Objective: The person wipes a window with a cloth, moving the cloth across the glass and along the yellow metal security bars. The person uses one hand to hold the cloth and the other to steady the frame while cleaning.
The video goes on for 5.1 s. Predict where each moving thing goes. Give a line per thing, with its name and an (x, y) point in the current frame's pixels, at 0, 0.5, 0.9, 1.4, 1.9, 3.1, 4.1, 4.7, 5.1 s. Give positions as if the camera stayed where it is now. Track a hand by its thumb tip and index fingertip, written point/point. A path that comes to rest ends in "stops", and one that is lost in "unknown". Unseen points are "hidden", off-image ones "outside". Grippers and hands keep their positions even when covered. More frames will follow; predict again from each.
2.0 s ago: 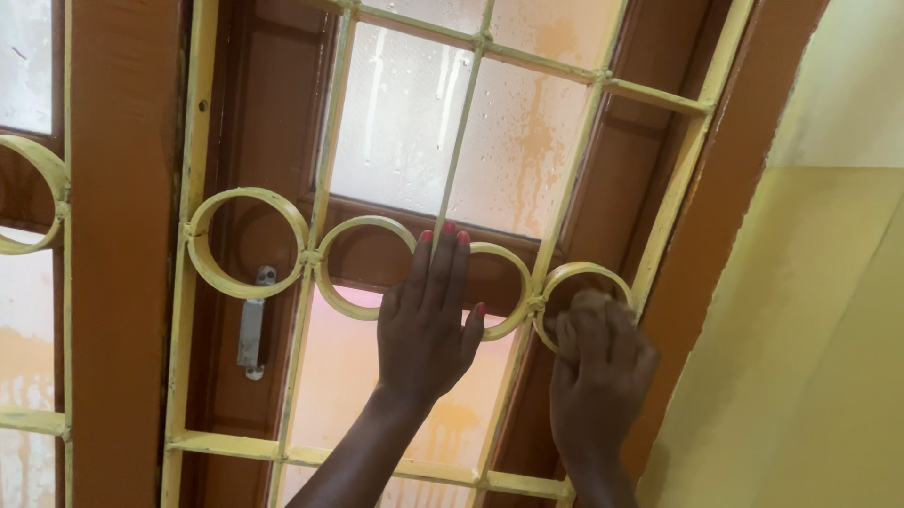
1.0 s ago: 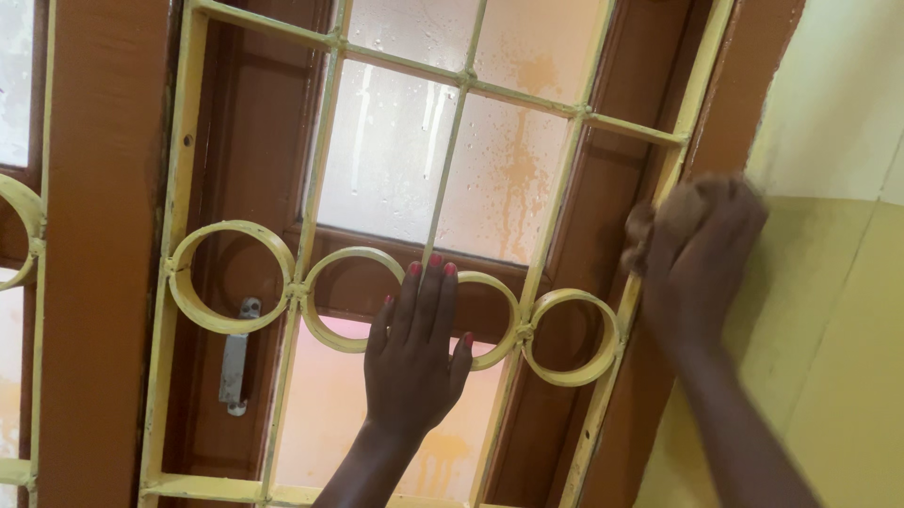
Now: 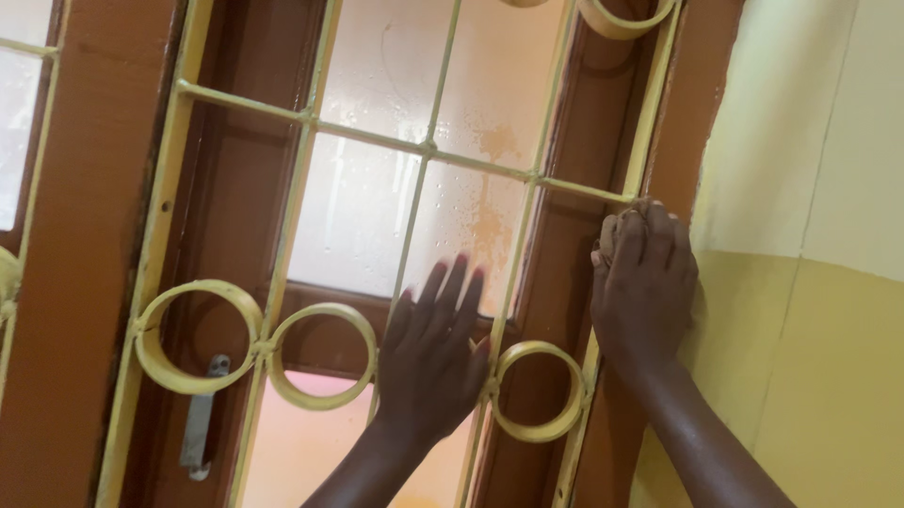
brown cleaning cloth: (629, 230) (631, 201) (617, 287) (603, 385) (510, 226) (530, 228) (510, 169) (512, 281) (515, 332)
left hand: (484, 343)/(473, 270) (557, 243)/(549, 163) (531, 267)/(534, 191) (552, 295)/(532, 223) (569, 294)/(552, 207) (590, 225)/(625, 184) (506, 174)/(528, 158) (516, 317)/(526, 295) (522, 381)/(533, 356)
right hand: (597, 256)/(632, 211) (616, 209)/(650, 163) (599, 298)/(645, 258) (586, 416)/(617, 357) (497, 291)/(507, 226) (584, 301)/(641, 249) (592, 305)/(640, 250) (589, 306)/(637, 250) (601, 304)/(636, 254)

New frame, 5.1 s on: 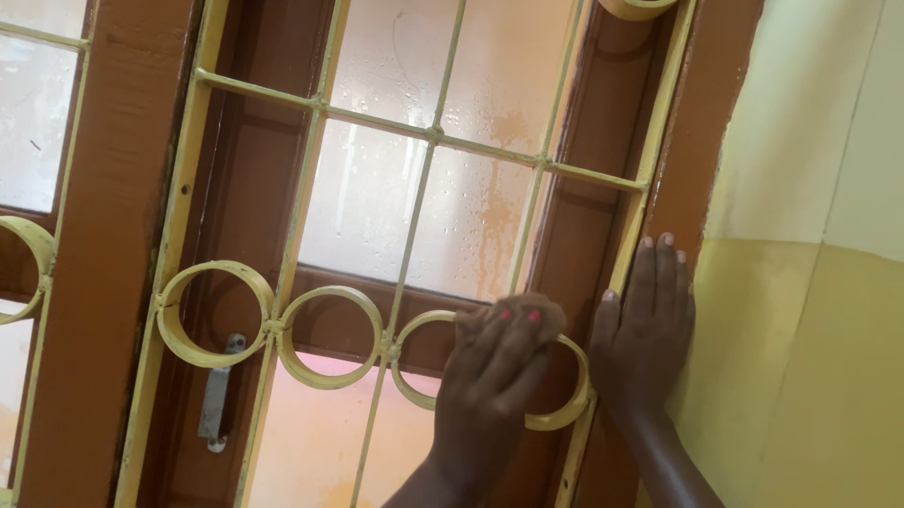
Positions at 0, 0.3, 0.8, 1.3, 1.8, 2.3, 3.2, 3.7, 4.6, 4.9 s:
brown cleaning cloth: (523, 319) (522, 236) (513, 311) (413, 270) (406, 281) (434, 205) (355, 391) (290, 387) (311, 396) (337, 408)
left hand: (528, 369)/(540, 344) (514, 285)/(541, 246) (508, 364)/(532, 330) (408, 254)/(412, 206) (399, 278)/(395, 222) (416, 198)/(432, 132) (357, 331)/(374, 284) (300, 328)/(333, 284) (344, 319)/(358, 271) (350, 317)/(360, 269)
right hand: (614, 294)/(651, 242) (610, 298)/(651, 245) (611, 299)/(648, 246) (610, 299)/(646, 247) (457, 311)/(480, 258) (457, 319)/(479, 265) (452, 312)/(485, 276) (454, 311)/(484, 275) (454, 314)/(482, 282) (452, 312)/(482, 283)

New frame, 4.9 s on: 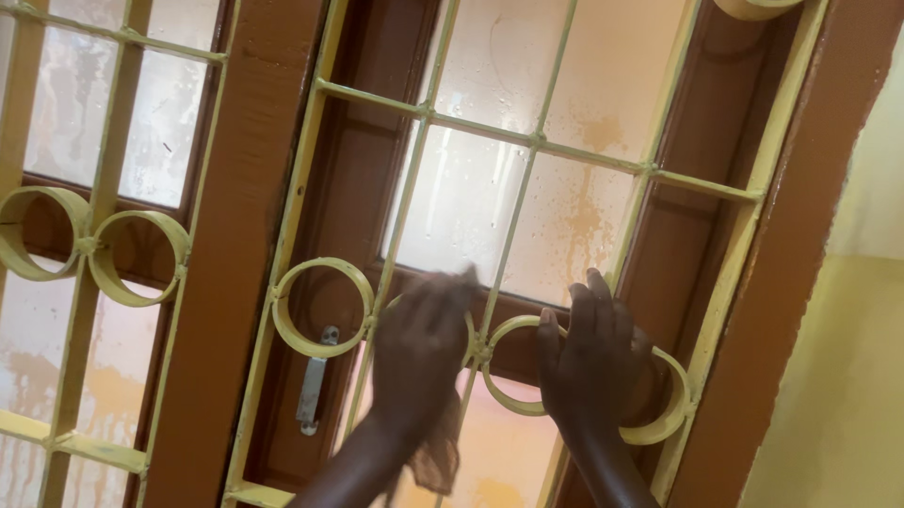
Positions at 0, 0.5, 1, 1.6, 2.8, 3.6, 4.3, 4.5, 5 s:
brown cleaning cloth: (444, 402) (376, 378) (375, 373) (392, 251) (265, 172) (258, 124) (266, 93) (270, 73) (212, 93)
left hand: (453, 315)/(466, 269) (374, 310)/(403, 259) (380, 324)/(401, 283) (383, 239)/(412, 184) (268, 160)/(259, 101) (273, 98)/(260, 45) (270, 56)/outside (283, 40)/outside (225, 59)/(212, 21)
right hand: (547, 315)/(577, 288) (549, 315)/(577, 289) (548, 318)/(578, 290) (545, 316)/(574, 291) (444, 269)/(477, 236) (335, 248)/(371, 200) (349, 130)/(398, 72) (351, 136)/(396, 79) (354, 138)/(397, 81)

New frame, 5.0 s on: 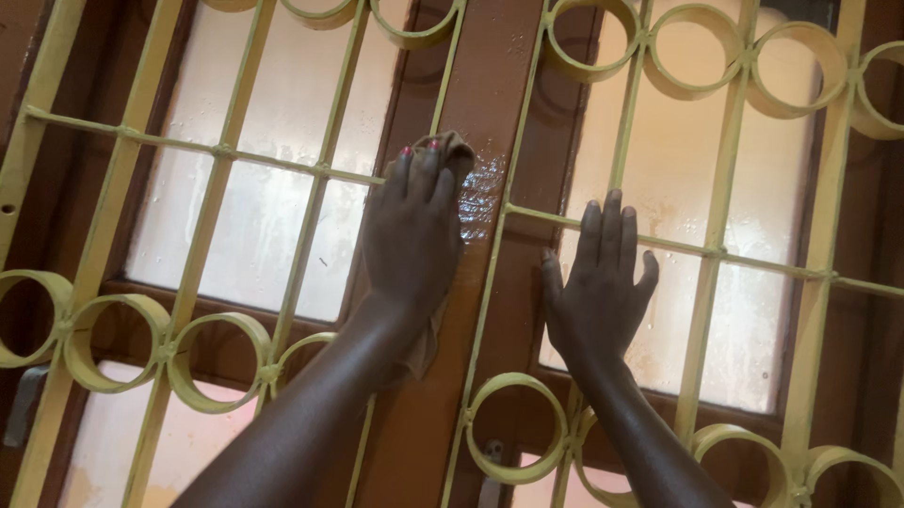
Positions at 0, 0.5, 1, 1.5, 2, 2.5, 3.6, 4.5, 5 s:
brown cleaning cloth: (435, 226) (456, 305) (433, 358) (407, 463) (443, 362) outside outside (444, 389) (444, 385)
left hand: (451, 197)/(444, 165) (456, 320)/(471, 273) (437, 373)/(447, 327) (411, 479)/(418, 434) (451, 355)/(457, 309) outside/(417, 478) outside (453, 375)/(452, 339) (451, 389)/(452, 350)
right hand: (547, 256)/(598, 206) (539, 302)/(598, 250) (521, 374)/(572, 325) (514, 396)/(565, 346) (514, 400)/(563, 349) outside/(546, 472) outside outside (649, 405)/(703, 363)

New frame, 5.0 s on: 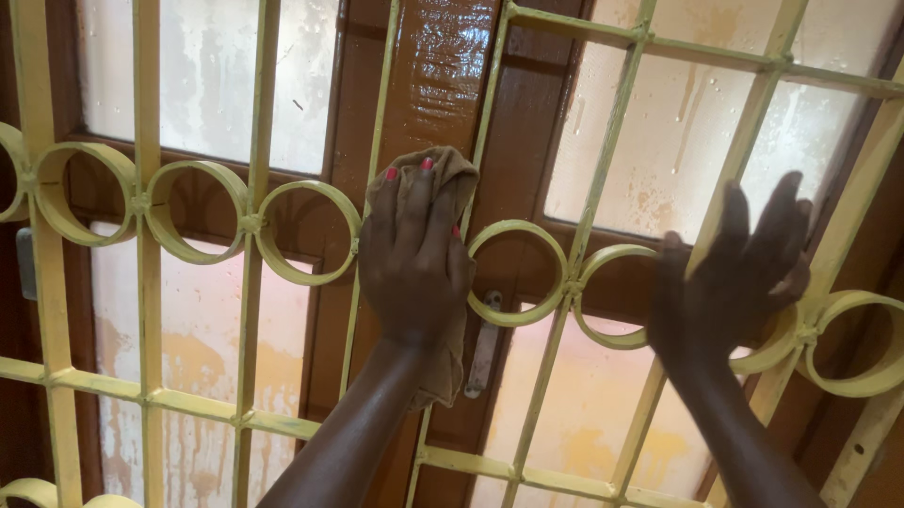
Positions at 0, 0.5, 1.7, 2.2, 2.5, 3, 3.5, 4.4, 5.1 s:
brown cleaning cloth: (435, 226) (551, 254) (530, 280) (601, 283) (627, 404) (683, 271) (630, 293) (822, 307) (849, 304)
left hand: (443, 229)/(443, 188) (554, 264)/(580, 228) (554, 268)/(580, 231) (593, 293)/(629, 245) (641, 303)/(684, 247) (700, 299)/(713, 261) (623, 275)/(673, 234) (830, 356)/(875, 313) (862, 350)/(899, 309)
right hand: (658, 248)/(729, 199) (677, 244)/(731, 216) (681, 248)/(726, 236) (677, 256)/(723, 233) (701, 311)/(760, 246) (855, 297)/(900, 260) (852, 292)/(894, 273) (859, 293)/(900, 271) (875, 292)/outside

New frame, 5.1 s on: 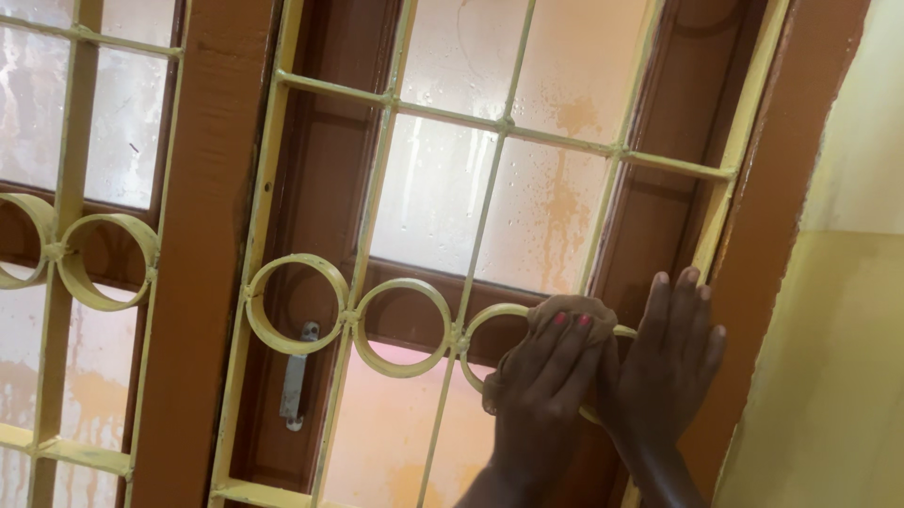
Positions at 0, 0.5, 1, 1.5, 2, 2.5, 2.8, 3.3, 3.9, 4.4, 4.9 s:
brown cleaning cloth: (565, 332) (566, 345) (608, 321) (598, 322) (558, 327) (555, 294) (554, 289) (567, 218) (554, 260) (549, 312) (537, 400)
left hand: (576, 375)/(597, 336) (586, 294)/(612, 254) (603, 245)/(630, 172) (600, 327)/(611, 263) (566, 321)/(573, 257) (516, 254)/(526, 185) (516, 257)/(506, 186) (504, 259)/(499, 190) (515, 278)/(497, 212) (507, 319)/(490, 256) (502, 327)/(490, 267)
right hand: (601, 322)/(664, 274) (601, 324)/(666, 281) (605, 325)/(661, 282) (624, 330)/(660, 289) (577, 306)/(602, 253) (547, 297)/(592, 247) (523, 302)/(601, 248) (566, 204)/(597, 180) (543, 286)/(581, 213) (539, 328)/(559, 294) (519, 437)/(524, 406)

